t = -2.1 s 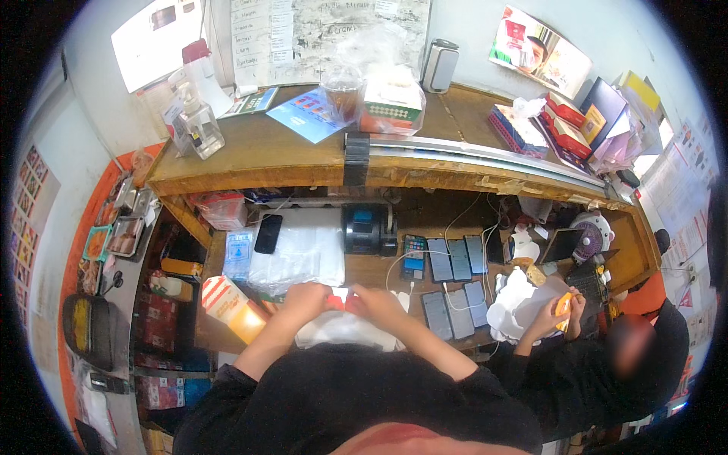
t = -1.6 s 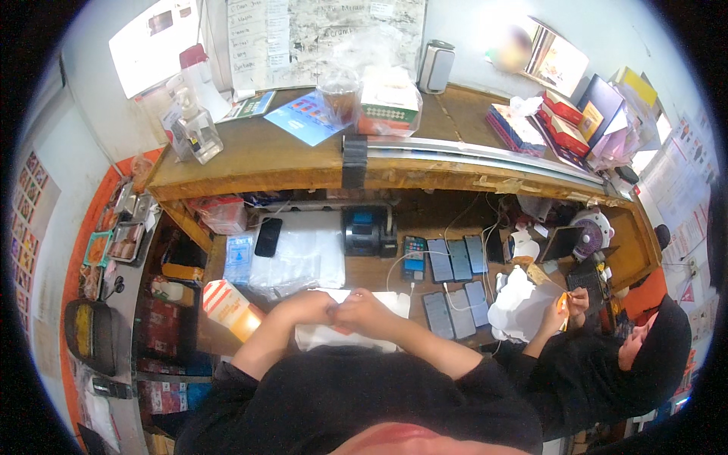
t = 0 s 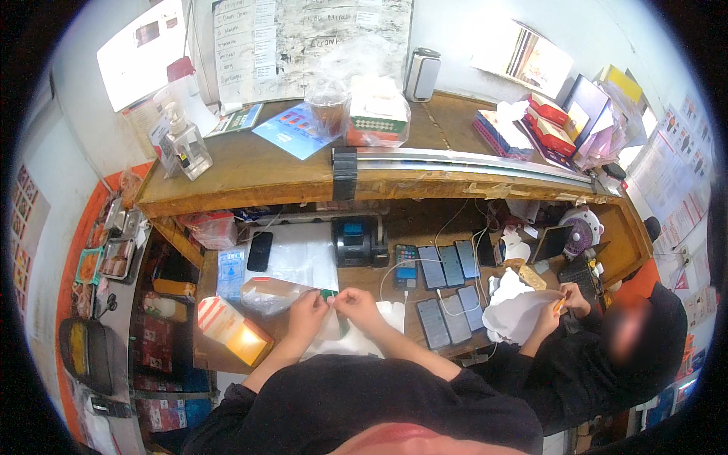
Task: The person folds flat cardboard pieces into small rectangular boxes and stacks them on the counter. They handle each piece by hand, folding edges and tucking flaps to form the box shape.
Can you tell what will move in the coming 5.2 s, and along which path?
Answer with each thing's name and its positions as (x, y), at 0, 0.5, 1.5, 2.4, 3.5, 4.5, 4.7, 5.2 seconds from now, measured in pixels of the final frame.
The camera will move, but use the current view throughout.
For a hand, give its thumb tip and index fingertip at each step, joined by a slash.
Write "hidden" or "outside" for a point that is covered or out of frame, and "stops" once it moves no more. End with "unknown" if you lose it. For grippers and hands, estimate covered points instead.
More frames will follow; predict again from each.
white, yellow, green and orange cardboard food box: (298, 305) (300, 304) (319, 318) (319, 299) (342, 291) (347, 318) (336, 290) (315, 283)
left hand: (325, 301)/(322, 296) (331, 304)/(329, 296) (314, 293)/(315, 285) (294, 288)/(306, 295) (327, 320)/(332, 311) (326, 310)/(318, 301) (308, 265)/(307, 238) (286, 243)/(302, 246)
right hand: (330, 300)/(334, 305) (326, 305)/(329, 293) (330, 294)/(334, 294) (339, 288)/(340, 269) (337, 317)/(333, 314) (333, 291)/(328, 264) (333, 239)/(330, 235) (323, 262)/(329, 275)

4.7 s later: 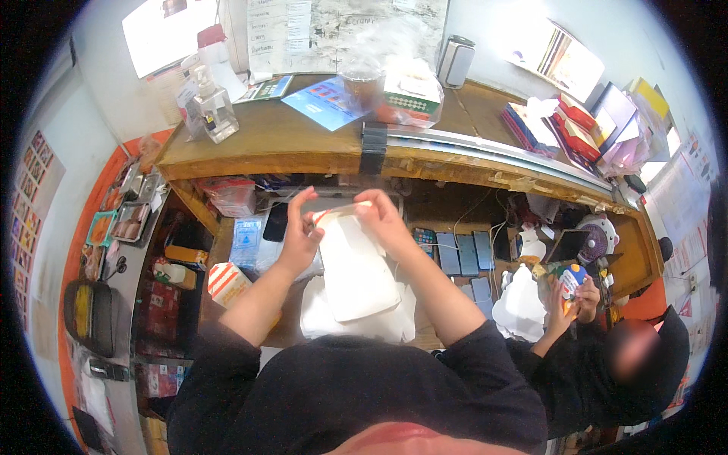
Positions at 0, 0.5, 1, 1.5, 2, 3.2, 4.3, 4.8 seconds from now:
white, yellow, green and orange cardboard food box: (354, 264) (333, 255) (340, 244) (325, 285) (304, 274) (248, 299) stops
blue and red tissue pack: (530, 129) (530, 129) (530, 129) (530, 129) (530, 129) (530, 129) (511, 120) (458, 103)
left hand: (329, 234)/(330, 208) (308, 210)/(324, 216) (321, 236)/(325, 240) (303, 259)/(308, 255) (275, 301)/(267, 289) (249, 320)/(237, 312) (236, 337)/(221, 327) (246, 350)/(232, 338)
right hand: (356, 212)/(353, 208) (344, 235)/(347, 249) (351, 241)/(353, 223) (339, 265)/(343, 238) (335, 293)/(324, 289) (264, 330)/(256, 301) (510, 126)/(529, 125) (451, 105)/(463, 99)

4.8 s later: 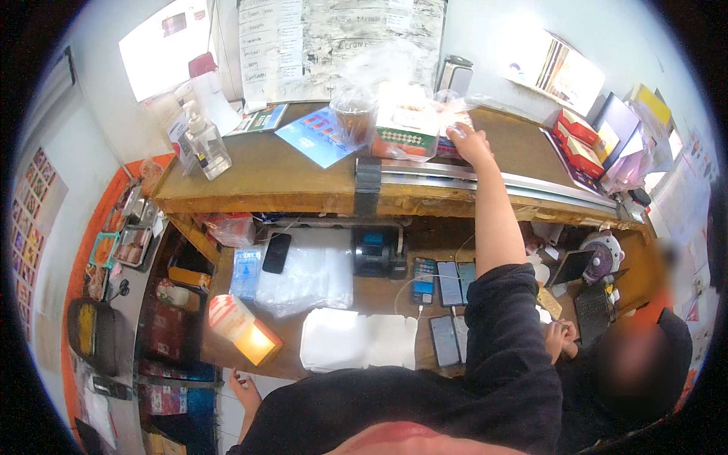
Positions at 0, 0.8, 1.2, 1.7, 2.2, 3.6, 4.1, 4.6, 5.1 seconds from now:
white, yellow, green and orange cardboard food box: (358, 340) (358, 340) (353, 342) (333, 323) (302, 421) (309, 404) (310, 395) (322, 393) (332, 398)
left hand: (247, 379)/(233, 367) (272, 392)/(273, 390) (298, 403)/(301, 400) (308, 406)/(309, 401) (299, 419)/(294, 414) (297, 405)/(300, 397) (307, 398)/(308, 394) (320, 398)/(322, 393) (336, 412)/(340, 406)
right hand: (447, 132)/(459, 124) (327, 367)/(330, 350) (330, 369)/(328, 355) (342, 349)/(334, 342) (318, 426)/(313, 421) (310, 399)/(311, 385) (320, 401)/(323, 396) (320, 400)/(321, 400) (343, 414)/(345, 408)

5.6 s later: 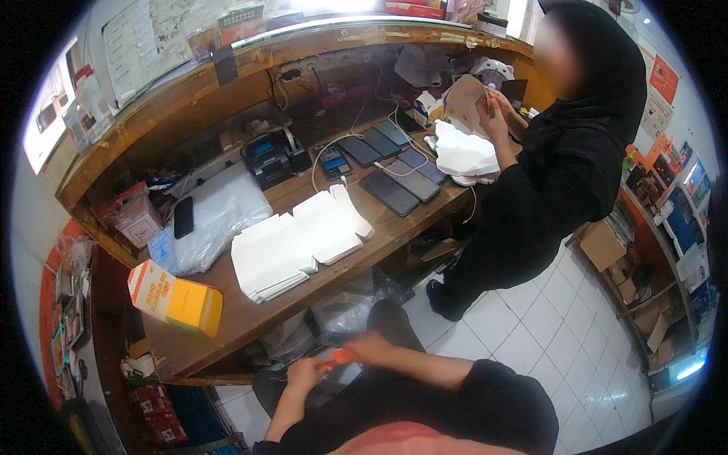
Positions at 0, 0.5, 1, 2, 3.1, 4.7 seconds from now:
white, yellow, green and orange cardboard food box: (338, 366) (328, 366) (331, 371) (322, 345) (324, 340) (313, 356)
left hand: (332, 369)/(325, 364) (324, 367)/(317, 364) (333, 377)/(330, 372) (331, 378)/(338, 374) (314, 337)/(319, 339) (303, 347)/(313, 348)
right hand: (350, 359)/(350, 352) (335, 364)/(333, 362) (340, 376)/(333, 372) (348, 336)/(342, 329) (350, 352)/(343, 345) (340, 352)/(337, 346)

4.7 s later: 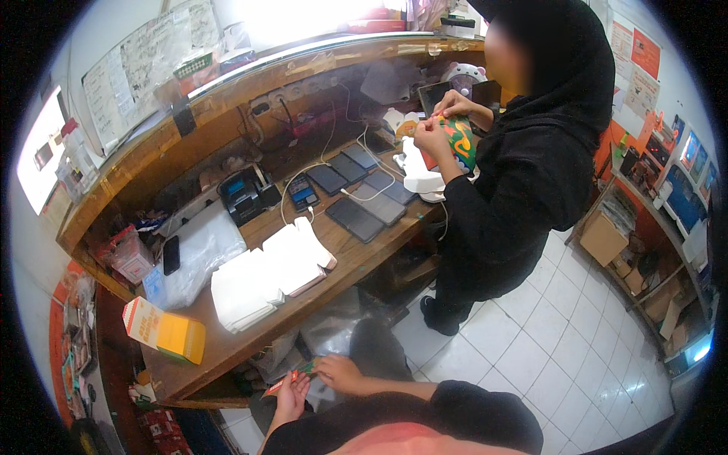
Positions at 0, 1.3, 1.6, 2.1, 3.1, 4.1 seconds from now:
white, yellow, green and orange cardboard food box: (296, 380) (300, 375) (300, 375) (286, 385) (276, 376) (283, 383)
left hand: (287, 372)/(297, 372) (291, 369)/(304, 370) (292, 366)/(307, 368) (296, 370)/(301, 370) (300, 369)/(301, 364) (280, 367)/(279, 361)
right hand: (320, 376)/(317, 370) (321, 377)/(315, 371) (321, 375)/(314, 370) (318, 374)/(313, 370) (299, 371)/(299, 363) (290, 370)/(292, 367)

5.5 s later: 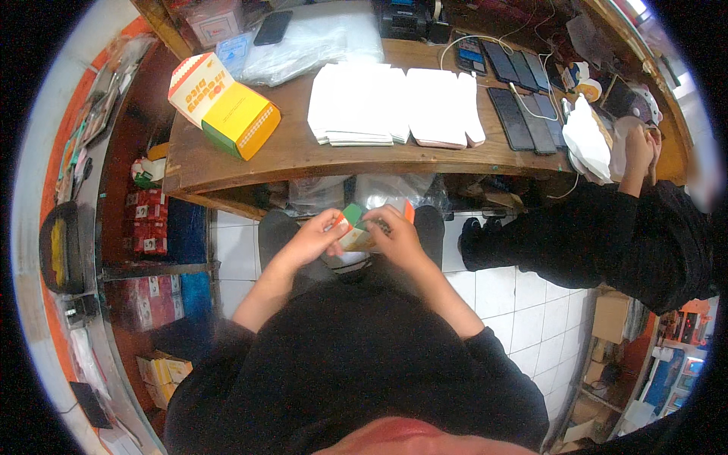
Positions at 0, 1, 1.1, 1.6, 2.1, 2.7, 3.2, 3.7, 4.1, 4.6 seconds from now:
white, yellow, green and orange cardboard food box: (358, 231) (374, 219) (377, 224) (370, 243) (381, 222) (368, 223) (330, 180) (325, 199) (313, 224) (317, 193)
left hand: (342, 226)/(347, 227) (351, 252)/(359, 245) (349, 251)/(358, 245) (336, 258)/(335, 255) (342, 202)/(338, 135) (340, 154)/(349, 160) (307, 148)/(310, 140) (308, 179)/(297, 163) (297, 184)/(311, 179) (287, 181)/(273, 166)
right hand: (372, 225)/(371, 218) (363, 249)/(360, 247) (361, 249)/(358, 245) (352, 245)/(350, 227) (374, 165)/(374, 139) (378, 160)/(375, 182) (353, 175)/(352, 167) (338, 189)/(318, 164) (318, 187)/(328, 156) (333, 184)/(352, 144)

